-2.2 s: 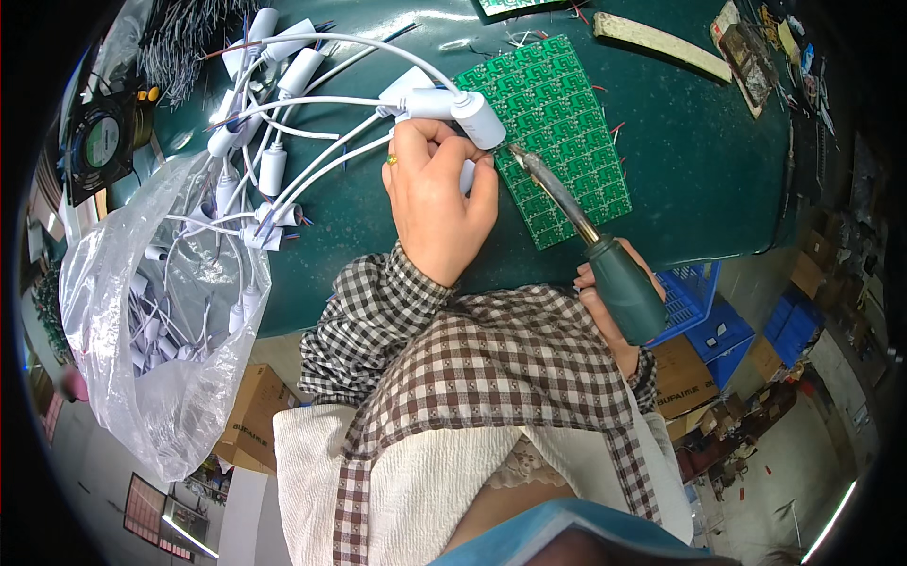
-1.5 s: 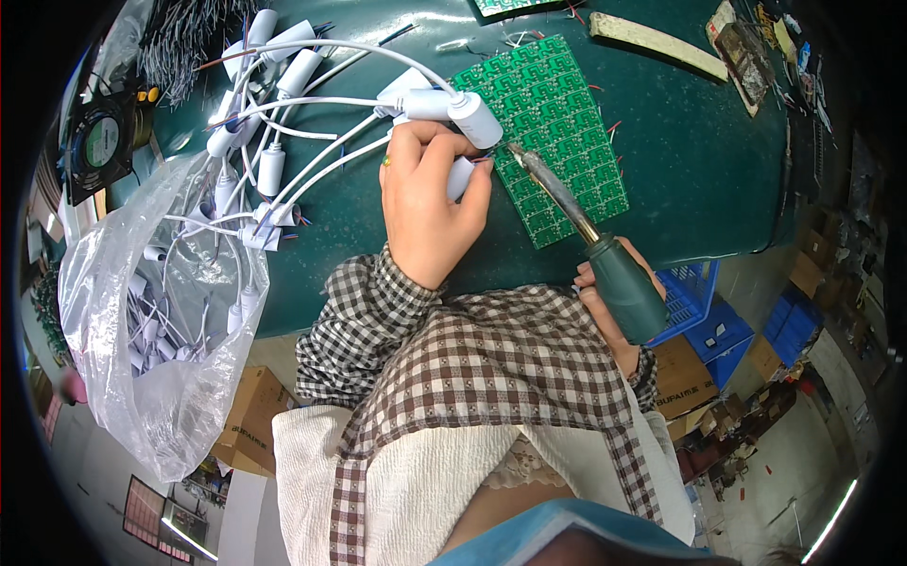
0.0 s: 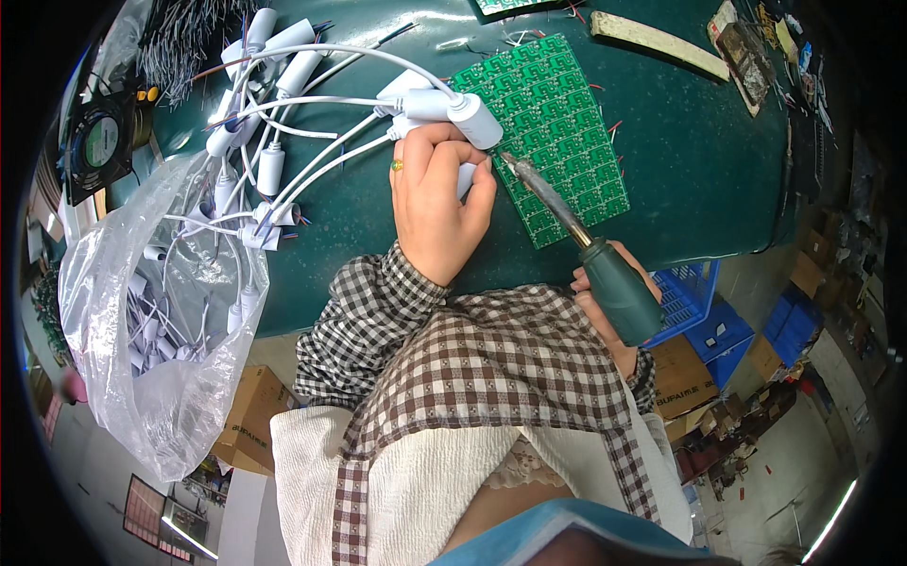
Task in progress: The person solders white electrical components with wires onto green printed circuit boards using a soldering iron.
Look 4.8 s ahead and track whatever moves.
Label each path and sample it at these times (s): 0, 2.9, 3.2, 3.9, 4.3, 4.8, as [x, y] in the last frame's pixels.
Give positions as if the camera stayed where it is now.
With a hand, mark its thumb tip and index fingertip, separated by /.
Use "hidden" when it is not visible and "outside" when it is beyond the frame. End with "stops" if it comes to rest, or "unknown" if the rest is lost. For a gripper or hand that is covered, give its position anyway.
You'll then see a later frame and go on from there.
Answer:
green-handled soldering iron: [597, 253] [601, 254] [602, 254] [609, 247] stops
right hand: [562, 294]/[589, 245] [561, 293]/[592, 246] [562, 292]/[592, 245] [571, 287]/[598, 240] [571, 283]/[603, 234] [574, 281]/[607, 231]

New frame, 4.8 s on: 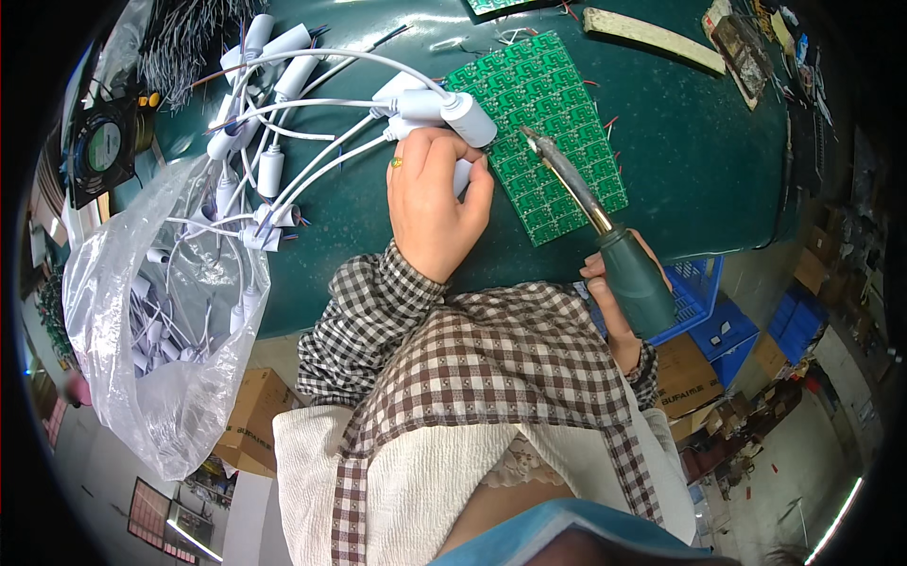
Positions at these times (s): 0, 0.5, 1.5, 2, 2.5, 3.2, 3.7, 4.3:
green-handled soldering iron: [615, 243] [619, 244] [643, 238] [647, 238] [640, 239] [635, 254] [630, 254] [626, 258]
white lamp socket with wire: [461, 175] [460, 181] [446, 165] stops
white lamp socket with wire: [224, 141] [224, 141] [224, 141] [232, 135] [378, 218] [431, 211] [457, 208] [463, 190]
left hand: [474, 163]/[465, 158] [471, 182]/[466, 158] [330, 178]/[319, 161] [239, 138]/[207, 111] [379, 223]/[362, 181] [480, 180]/[478, 171] [468, 200]/[469, 188] [478, 182]/[474, 172]
right hand: [574, 279]/[606, 228] [579, 278]/[612, 228] [615, 274]/[613, 258] [623, 274]/[619, 259] [613, 276]/[609, 260] [592, 288]/[627, 238] [590, 289]/[623, 237] [584, 293]/[619, 241]

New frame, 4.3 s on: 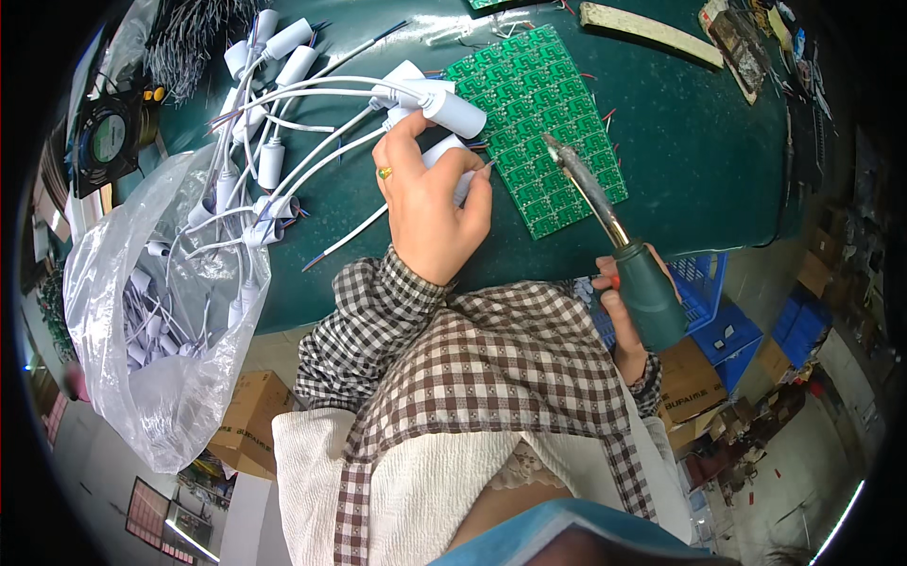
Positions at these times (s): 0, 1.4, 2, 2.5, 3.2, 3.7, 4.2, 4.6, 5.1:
green-handled soldering iron: [629, 255] [597, 260] [591, 259] [596, 261] stops
right hand: [586, 290]/[622, 238] [563, 304]/[594, 253] [561, 303]/[592, 251] [575, 293]/[600, 244] [559, 299]/[594, 249] stops

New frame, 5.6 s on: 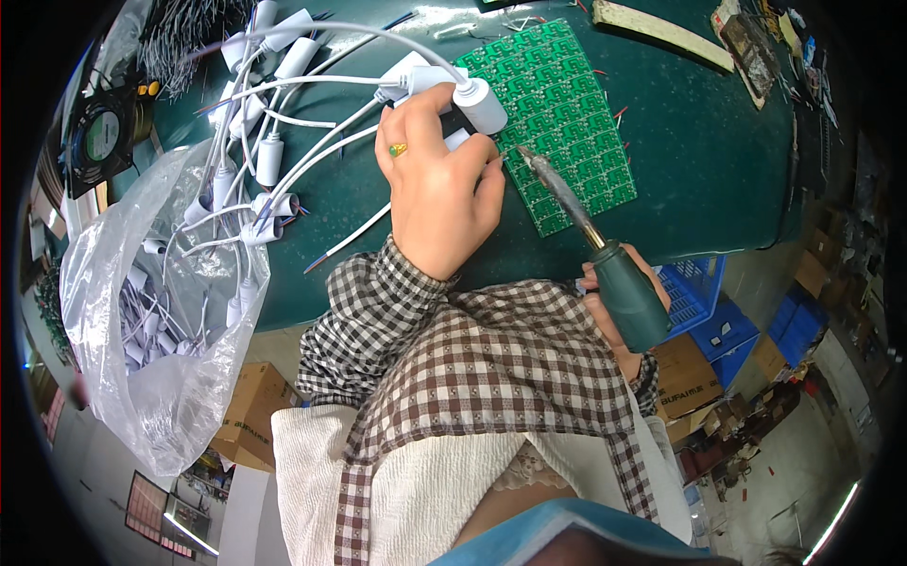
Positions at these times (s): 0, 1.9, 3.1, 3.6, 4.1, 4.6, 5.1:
green-handled soldering iron: [607, 256] [608, 254] [624, 247] [656, 233] [659, 227] [663, 236] [687, 233]
white lamp socket with wire: [476, 180] [479, 173] [480, 166] [469, 156] stops
white lamp socket with wire: [224, 187] [224, 187] [224, 187] [224, 187] [303, 198] [393, 216] [479, 236]
left hand: [489, 164]/[488, 153] [489, 160]/[486, 149] [492, 160]/[484, 145] [312, 207]/[291, 189] [225, 91]/[214, 82] [180, 37]/[172, 41] [245, 261]/[245, 238]
right hand: [569, 295]/[602, 248] [571, 295]/[601, 249] [582, 284]/[618, 235] [619, 274]/[641, 235] [634, 262]/[636, 245] [638, 268]/[642, 247] [657, 262]/[655, 242]

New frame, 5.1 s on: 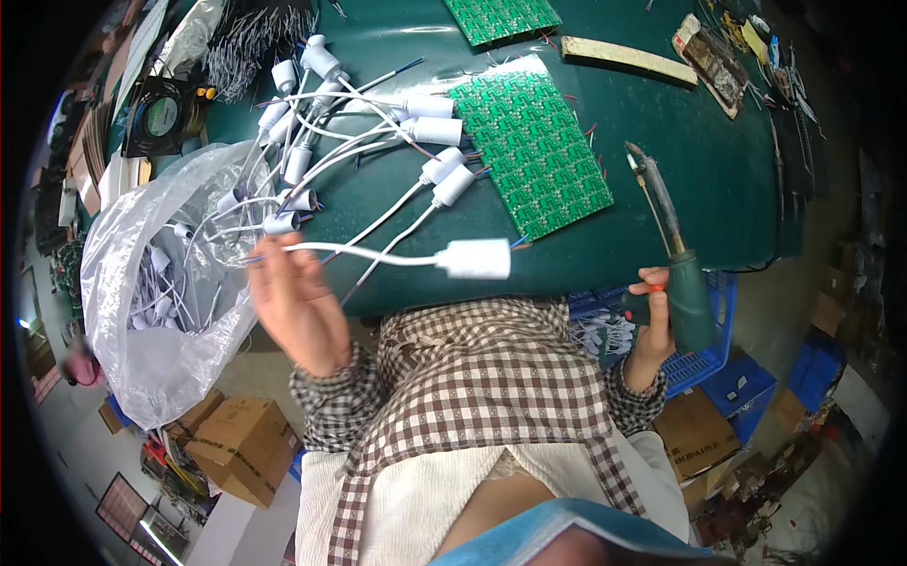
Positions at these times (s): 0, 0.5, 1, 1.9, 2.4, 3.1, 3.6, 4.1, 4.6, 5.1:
green-handled soldering iron: [682, 259] [668, 261] [659, 278] [636, 298] [613, 303] [605, 301] stops
white lamp socket with wire: [475, 259] [481, 210] [469, 223] [497, 207] stops
left hand: [261, 252]/[265, 235] [484, 243]/[484, 197] [491, 230]/[492, 212] [506, 204]/[496, 201] stops
right hand: [654, 291]/[651, 273] [645, 297]/[641, 275] [637, 313]/[632, 288] [593, 336]/[626, 286] [576, 342]/[605, 297] [566, 342]/[603, 290] [567, 340]/[604, 288] [569, 341]/[604, 291] stops

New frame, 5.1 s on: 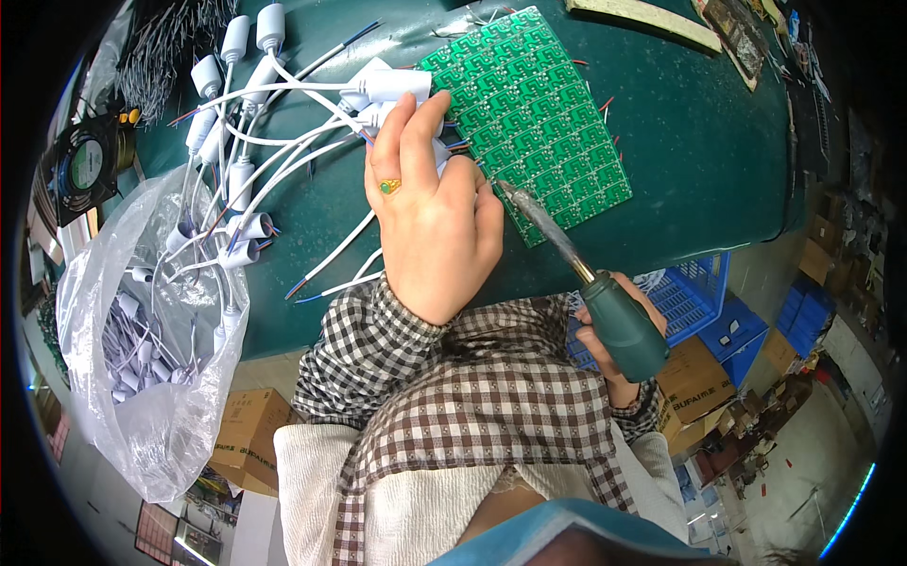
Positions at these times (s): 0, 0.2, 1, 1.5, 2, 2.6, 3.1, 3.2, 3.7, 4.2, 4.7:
green-handled soldering iron: [598, 287] [598, 287] [604, 287] [609, 285] [619, 280] [648, 254] [664, 247] [661, 249] [655, 261] [648, 270] [646, 276]
white lamp socket with wire: [251, 225] [251, 225] [251, 225] [251, 225] [251, 225] [251, 225] [251, 225] [259, 219] [253, 222] [266, 260] [451, 240]
left hand: [478, 187]/[465, 185] [477, 186]/[466, 185] [474, 187]/[469, 180] [476, 188]/[467, 183] [478, 183]/[466, 177] [492, 190]/[474, 173] [262, 246]/[251, 217] [268, 239]/[257, 205] [268, 227]/[266, 203] [291, 252]/[295, 241] [476, 227]/[475, 215]
right hand: [560, 332]/[595, 276] [557, 332]/[594, 276] [565, 333]/[597, 280] [568, 331]/[600, 275] [578, 320]/[608, 265] [621, 302]/[624, 278] [636, 290]/[631, 271] [633, 294]/[626, 275] [628, 301]/[623, 280] [624, 305]/[618, 280] [622, 316]/[615, 285]

